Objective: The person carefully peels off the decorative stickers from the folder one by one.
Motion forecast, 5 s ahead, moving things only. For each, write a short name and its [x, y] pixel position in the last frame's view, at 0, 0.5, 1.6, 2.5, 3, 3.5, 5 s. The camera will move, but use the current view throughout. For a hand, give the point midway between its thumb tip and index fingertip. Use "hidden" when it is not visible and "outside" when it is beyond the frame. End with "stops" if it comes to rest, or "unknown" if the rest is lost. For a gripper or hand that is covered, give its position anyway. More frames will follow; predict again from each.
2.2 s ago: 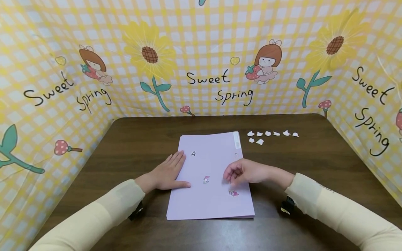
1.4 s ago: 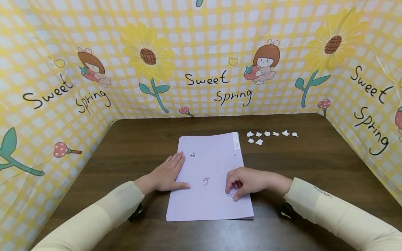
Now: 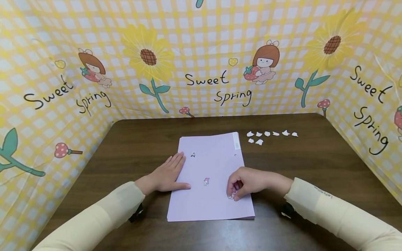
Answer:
pink cartoon sticker: [232, 195] [231, 190] [238, 169] [260, 148] [272, 141] stops
right hand: [225, 196] [224, 190] [233, 168] [253, 148] [265, 140] [265, 140] [262, 141]

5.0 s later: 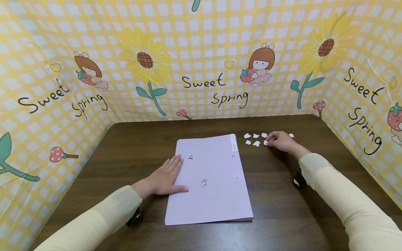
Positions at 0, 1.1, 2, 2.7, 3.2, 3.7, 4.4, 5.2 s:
right hand: [259, 142] [258, 137] [222, 152] [201, 175] [198, 182] stops

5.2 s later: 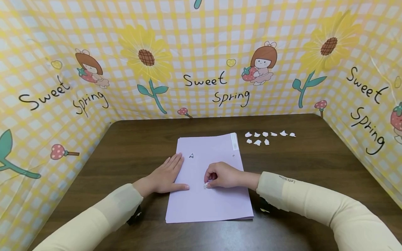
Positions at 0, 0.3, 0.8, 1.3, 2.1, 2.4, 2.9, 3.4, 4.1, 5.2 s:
pink and white cartoon sticker: [206, 185] [206, 185] [204, 183] [205, 180] [210, 172] [216, 168] [225, 161] [234, 154] [257, 141] [272, 143]
right hand: [200, 184] [200, 184] [199, 181] [200, 179] [205, 172] [209, 168] [218, 159] [228, 153] [251, 141] [266, 140]

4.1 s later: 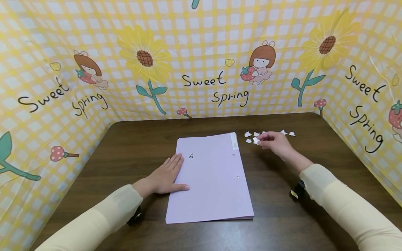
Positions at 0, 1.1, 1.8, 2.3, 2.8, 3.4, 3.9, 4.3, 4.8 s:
pink and white cartoon sticker: [256, 140] [272, 142] stops
right hand: [250, 141] [266, 139] [265, 140] [254, 135] [225, 137] [197, 140] [186, 145] [183, 151] [185, 154]

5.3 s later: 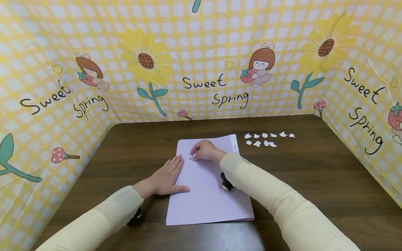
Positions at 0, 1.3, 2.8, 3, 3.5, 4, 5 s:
black and white cartoon sticker: [191, 158] [192, 158] [190, 165] [189, 164] [189, 166] [194, 158] [219, 145]
right hand: [186, 157] [187, 158] [183, 161] [182, 164] [184, 165] [189, 157] [214, 145]

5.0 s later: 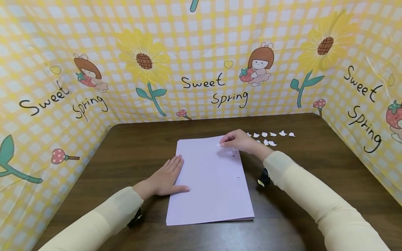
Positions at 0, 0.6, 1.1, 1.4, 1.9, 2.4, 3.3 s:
black and white cartoon sticker: [219, 145] [242, 142] [269, 137] [278, 139] [281, 141] stops
right hand: [214, 145] [236, 142] [262, 137] [271, 138] [274, 140] stops

